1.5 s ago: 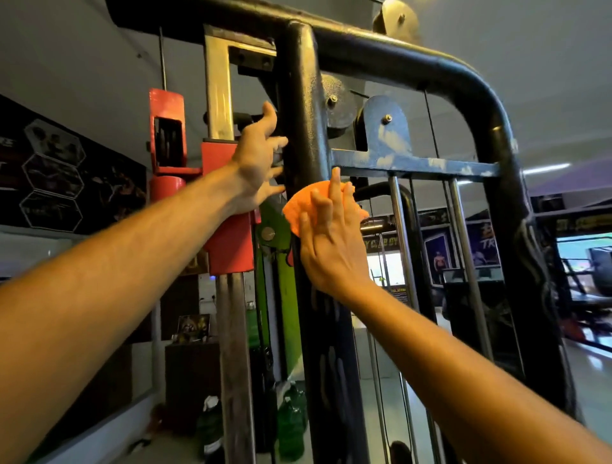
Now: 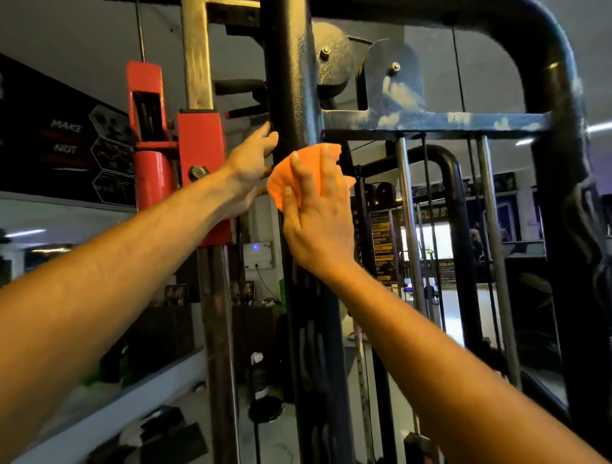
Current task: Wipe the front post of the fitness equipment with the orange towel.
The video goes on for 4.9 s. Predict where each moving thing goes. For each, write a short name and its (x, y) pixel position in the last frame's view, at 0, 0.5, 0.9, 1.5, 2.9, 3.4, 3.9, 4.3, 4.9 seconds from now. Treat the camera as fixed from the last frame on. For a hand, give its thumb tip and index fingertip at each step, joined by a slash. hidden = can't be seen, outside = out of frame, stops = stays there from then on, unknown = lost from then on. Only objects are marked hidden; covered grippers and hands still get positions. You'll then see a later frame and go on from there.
orange towel: (308, 174) (308, 200) (308, 239) (307, 233) (307, 250) (316, 301) (313, 286) (314, 300) (319, 330)
left hand: (277, 141)/(290, 127) (289, 170)/(288, 150) (291, 184)/(279, 163) (287, 207)/(290, 187) (286, 229)/(281, 208) (293, 257)/(283, 232) (291, 263)/(281, 238) (292, 268)/(283, 242) (295, 299)/(283, 269)
right hand: (288, 190)/(296, 155) (295, 209)/(309, 173) (294, 251)/(310, 212) (290, 248)/(309, 209) (294, 264)/(313, 224) (300, 315)/(320, 275) (297, 300)/(316, 261) (299, 316)/(318, 275) (302, 345)/(325, 305)

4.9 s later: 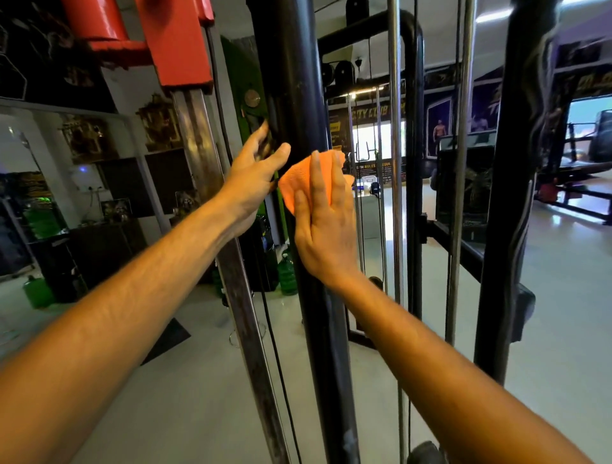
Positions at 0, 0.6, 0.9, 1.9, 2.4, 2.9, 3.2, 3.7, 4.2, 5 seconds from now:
orange towel: (315, 177) (320, 221) (323, 257) (335, 320) (337, 340) (338, 353) (334, 323) (335, 342) (341, 385) (340, 355)
left hand: (289, 148)/(269, 123) (295, 193)/(276, 168) (298, 212)/(280, 189) (306, 256)/(291, 238) (309, 276)/(293, 259) (308, 292)/(297, 274) (308, 303)/(300, 287) (311, 316)/(301, 299) (312, 324)/(304, 307) (315, 339)/(304, 326)
right hand: (299, 193)/(319, 152) (307, 243)/(325, 207) (309, 273)/(328, 238) (318, 332)/(338, 302) (320, 359)/(341, 327) (320, 370)/(339, 342) (322, 335)/(342, 307) (321, 353)/(345, 325) (326, 397)/(349, 367) (322, 367)/(351, 338)

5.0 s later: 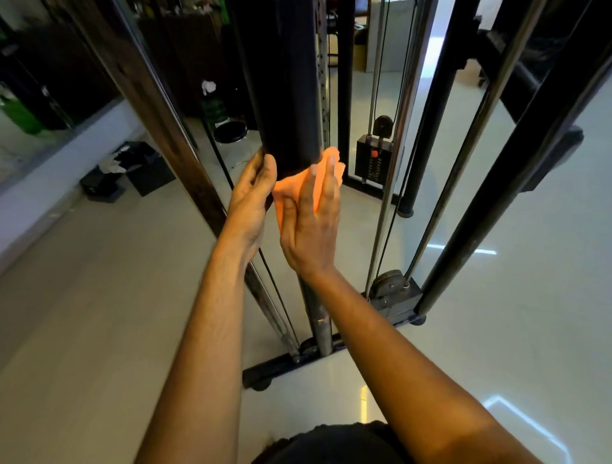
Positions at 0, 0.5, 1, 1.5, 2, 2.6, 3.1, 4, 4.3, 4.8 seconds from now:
orange towel: (308, 185) (311, 214) (314, 238) (315, 260) (317, 281) (318, 290) (319, 303) (321, 320) (324, 330) (323, 329)
left hand: (276, 162)/(268, 148) (282, 189)/(277, 177) (287, 212)/(285, 202) (292, 235)/(290, 223) (297, 266)/(294, 250) (298, 277)/(291, 256) (304, 282)/(296, 263) (310, 309)/(302, 291) (312, 314)/(302, 296) (311, 318)/(310, 304)
right hand: (286, 198)/(324, 164) (293, 232)/(324, 199) (295, 254)/(322, 227) (301, 267)/(323, 247) (309, 284)/(324, 268) (308, 295)/(323, 278) (310, 306)/(325, 292) (315, 324)/(328, 308) (316, 336)/(328, 325) (314, 332)/(326, 326)

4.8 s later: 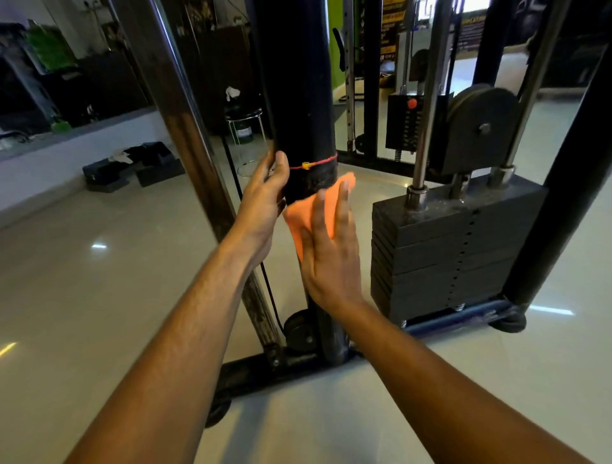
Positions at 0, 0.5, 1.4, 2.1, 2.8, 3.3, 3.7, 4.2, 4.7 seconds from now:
orange towel: (318, 210) (314, 202) (319, 256) (322, 272) (322, 277) (328, 307) (330, 303) (332, 325) (336, 344)
left hand: (287, 155)/(290, 146) (269, 160)/(291, 155) (294, 225)/(301, 219) (294, 234)/(302, 225) (298, 251)/(305, 244) (306, 285)/(317, 283) (308, 286)/(316, 279) (314, 304)/(308, 283) (311, 347)/(303, 315)
right hand: (299, 231)/(325, 187) (301, 212)/(333, 170) (304, 259)/(341, 230) (305, 286)/(334, 257) (307, 291)/(332, 260) (318, 313)/(343, 291) (318, 311)/(343, 287) (320, 331)/(344, 313) (327, 346)/(351, 321)

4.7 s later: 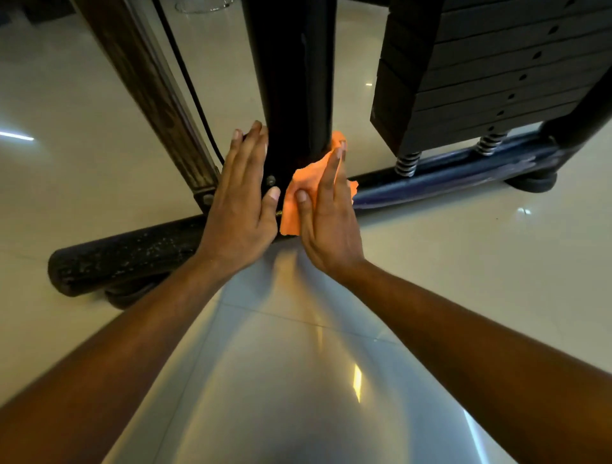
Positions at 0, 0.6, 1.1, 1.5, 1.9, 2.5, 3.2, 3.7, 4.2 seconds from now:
orange towel: (315, 186) (332, 201) (342, 199) (315, 169) (314, 170) (336, 197) (297, 247) (260, 234) (261, 229)
left hand: (274, 187)/(259, 130) (272, 223)/(260, 174) (276, 222)/(261, 173) (279, 204)/(260, 153) (278, 192)/(255, 134) (283, 220)/(273, 174) (234, 275)/(227, 237) (205, 250)/(190, 223) (200, 246)/(190, 217)
right hand: (301, 191)/(340, 147) (310, 222)/(337, 182) (322, 221)/(341, 181) (318, 160)/(349, 128) (321, 150)/(347, 120) (325, 218)/(342, 179) (292, 248)/(294, 212) (244, 252)/(254, 215) (245, 244)/(253, 209)

